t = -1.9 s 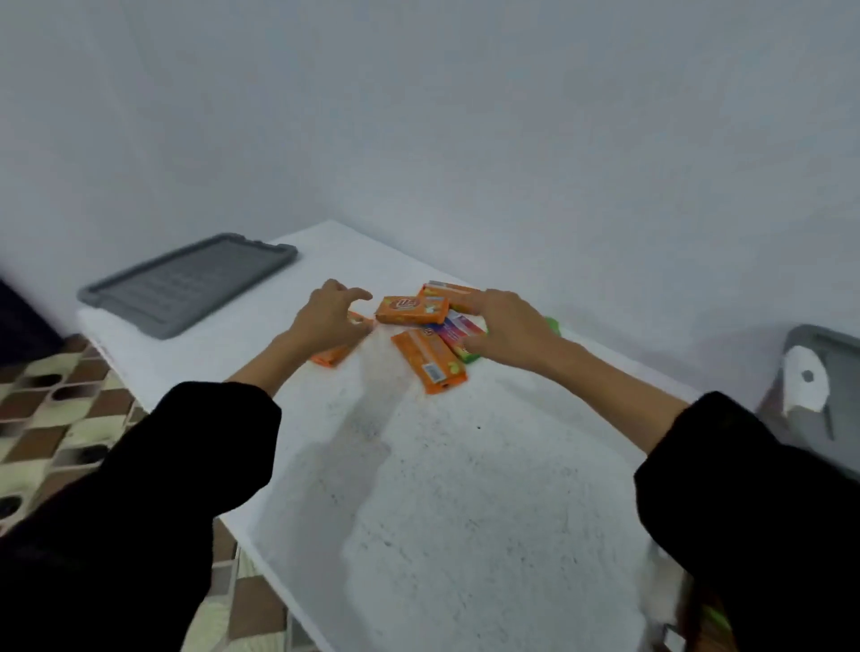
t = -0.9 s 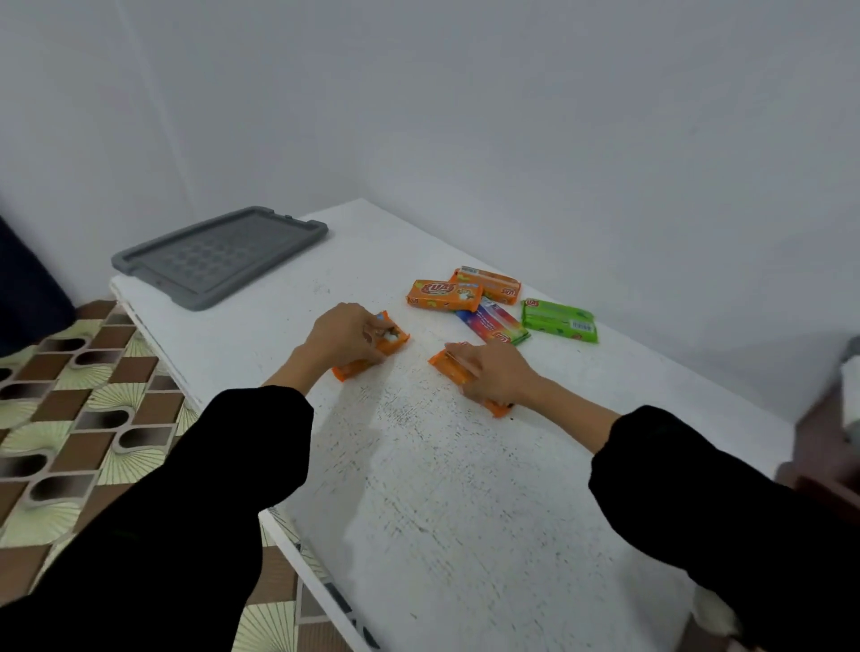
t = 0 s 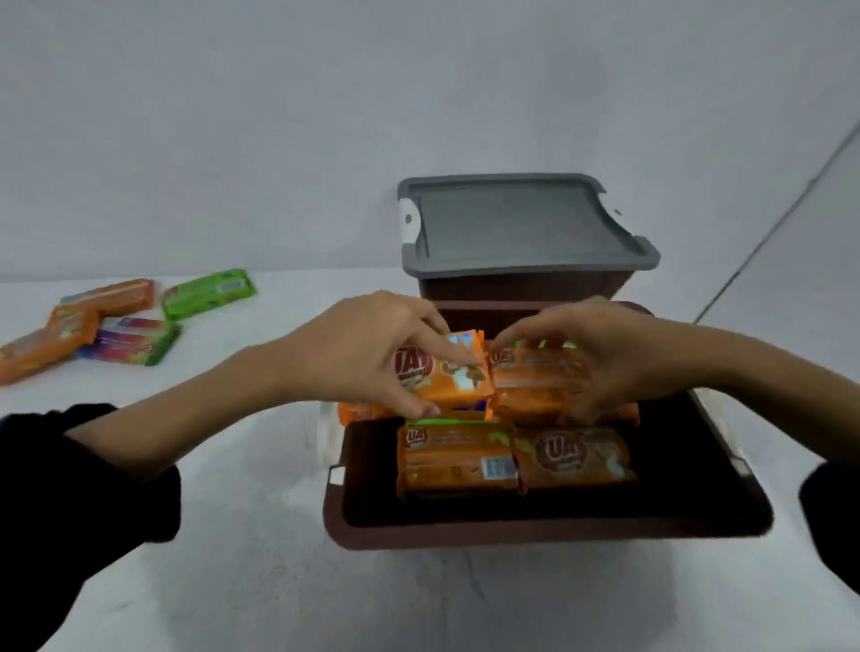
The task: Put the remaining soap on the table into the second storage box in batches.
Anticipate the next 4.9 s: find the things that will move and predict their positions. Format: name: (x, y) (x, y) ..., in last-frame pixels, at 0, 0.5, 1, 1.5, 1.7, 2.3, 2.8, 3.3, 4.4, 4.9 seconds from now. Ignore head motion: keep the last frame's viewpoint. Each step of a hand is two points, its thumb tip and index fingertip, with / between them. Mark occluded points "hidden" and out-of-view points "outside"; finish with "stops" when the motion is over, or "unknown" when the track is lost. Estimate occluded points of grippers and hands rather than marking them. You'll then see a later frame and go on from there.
orange soap packet: (419, 375) (470, 455) (469, 459) (455, 451) (455, 451) hidden hidden hidden hidden hidden
orange soap packet: (554, 383) (565, 451) (563, 453) (575, 445) (575, 445) hidden hidden hidden hidden hidden
orange soap packet: (43, 347) (43, 347) (43, 347) (43, 347) (48, 345) (63, 341) (62, 374) (87, 339) (462, 446) (461, 451)
rainbow soap packet: (129, 340) (129, 340) (129, 340) (129, 340) (129, 340) (110, 344) (147, 354) (189, 308) (581, 440) (572, 445)
left hand: (448, 416)/(489, 363) (483, 484)/(527, 427) (486, 470)/(529, 428) (354, 310)/(369, 289) (199, 276)/(206, 240) (72, 358)/(50, 324) (60, 388)/(43, 346) (96, 342)/(83, 288) (489, 474)/(546, 398) (491, 473)/(530, 397)
right hand: (558, 422)/(481, 345) (567, 479)/(513, 413) (547, 469)/(505, 411) (383, 322)/(353, 284) (247, 277)/(207, 235) (110, 363)/(100, 329) (161, 375)/(120, 338) (181, 327)/(140, 283) (567, 456)/(514, 378) (550, 456)/(499, 397)

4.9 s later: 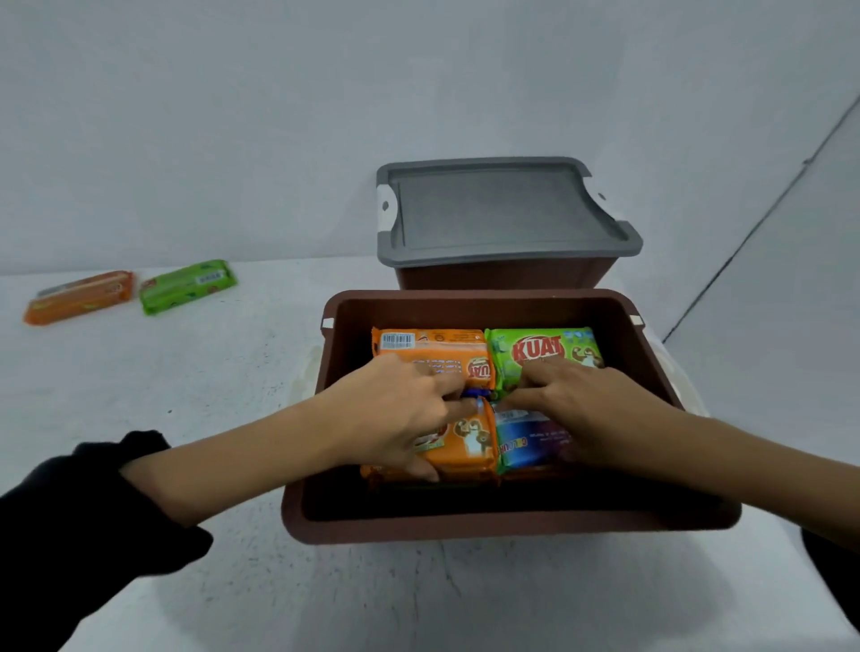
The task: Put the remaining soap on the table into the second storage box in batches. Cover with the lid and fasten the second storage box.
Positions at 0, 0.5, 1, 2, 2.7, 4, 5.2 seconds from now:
orange soap packet: (81, 296) (81, 296) (81, 296) (102, 300) (207, 254) (435, 443) hidden
green soap packet: (188, 286) (188, 286) (188, 286) (199, 307) (358, 240) (573, 437) (573, 437)
left hand: (461, 465)/(503, 387) (394, 349)/(404, 329) (93, 270)/(96, 238) (111, 304)/(110, 281) (232, 264)/(255, 210) (419, 377)/(431, 327) outside
right hand: (522, 447)/(472, 388) (432, 359)/(398, 316) (184, 268)/(155, 228) (194, 320)/(157, 285) (350, 275)/(298, 191) (474, 394)/(429, 315) outside

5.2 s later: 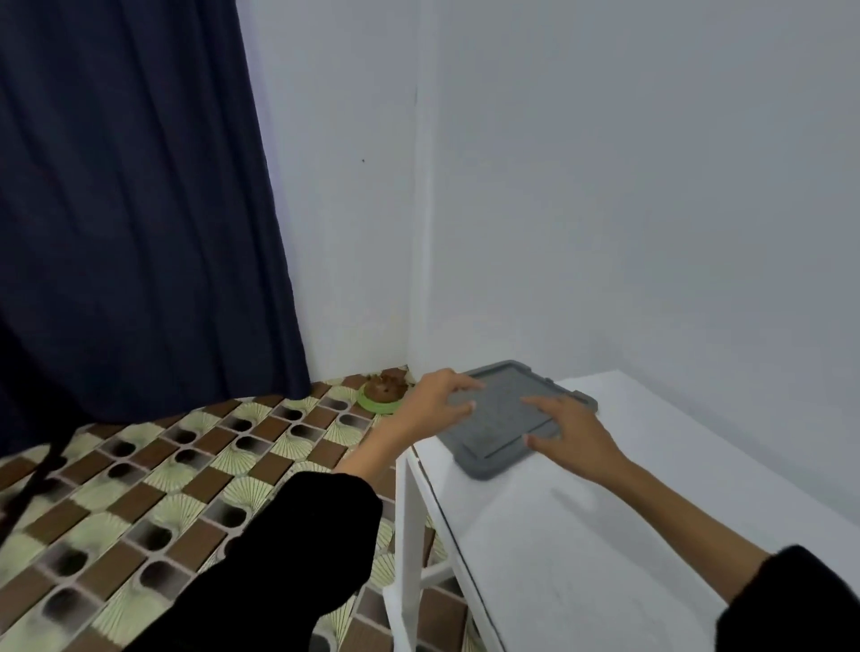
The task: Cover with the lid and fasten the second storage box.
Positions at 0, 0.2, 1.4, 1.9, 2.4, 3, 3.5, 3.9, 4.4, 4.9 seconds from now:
gray patterned box lid: (504, 415) (504, 415) (831, 603) hidden hidden hidden hidden hidden hidden hidden
left hand: (474, 405)/(482, 387) (472, 381)/(479, 367) (801, 529)/(832, 454) unknown
right hand: (522, 437)/(523, 396) (515, 418)/(521, 387) outside unknown

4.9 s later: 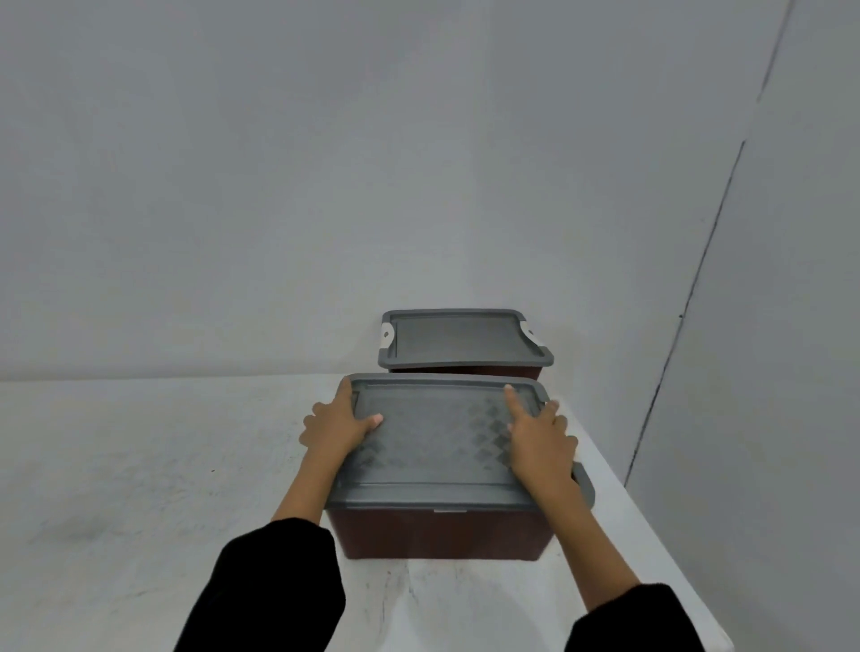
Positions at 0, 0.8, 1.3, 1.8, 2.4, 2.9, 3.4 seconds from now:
gray patterned box lid: (446, 440) (453, 438) (426, 448) (272, 460) (208, 461) (238, 419) (281, 357)
brown storage box: (446, 530) (446, 530) (416, 544) (243, 567) (176, 575) (214, 510) (266, 419)
left hand: (382, 415)/(347, 378) (373, 398)/(373, 369) (332, 410)/(342, 388) (173, 428)/(194, 403) (196, 476)/(206, 439) (218, 427)/(229, 403) (263, 363)/(270, 350)
right hand: (513, 421)/(516, 381) (526, 405)/(529, 383) (518, 427)/(512, 407) (369, 442)/(373, 412) (221, 478)/(269, 455) (270, 421)/(285, 424) (311, 360)/(322, 374)

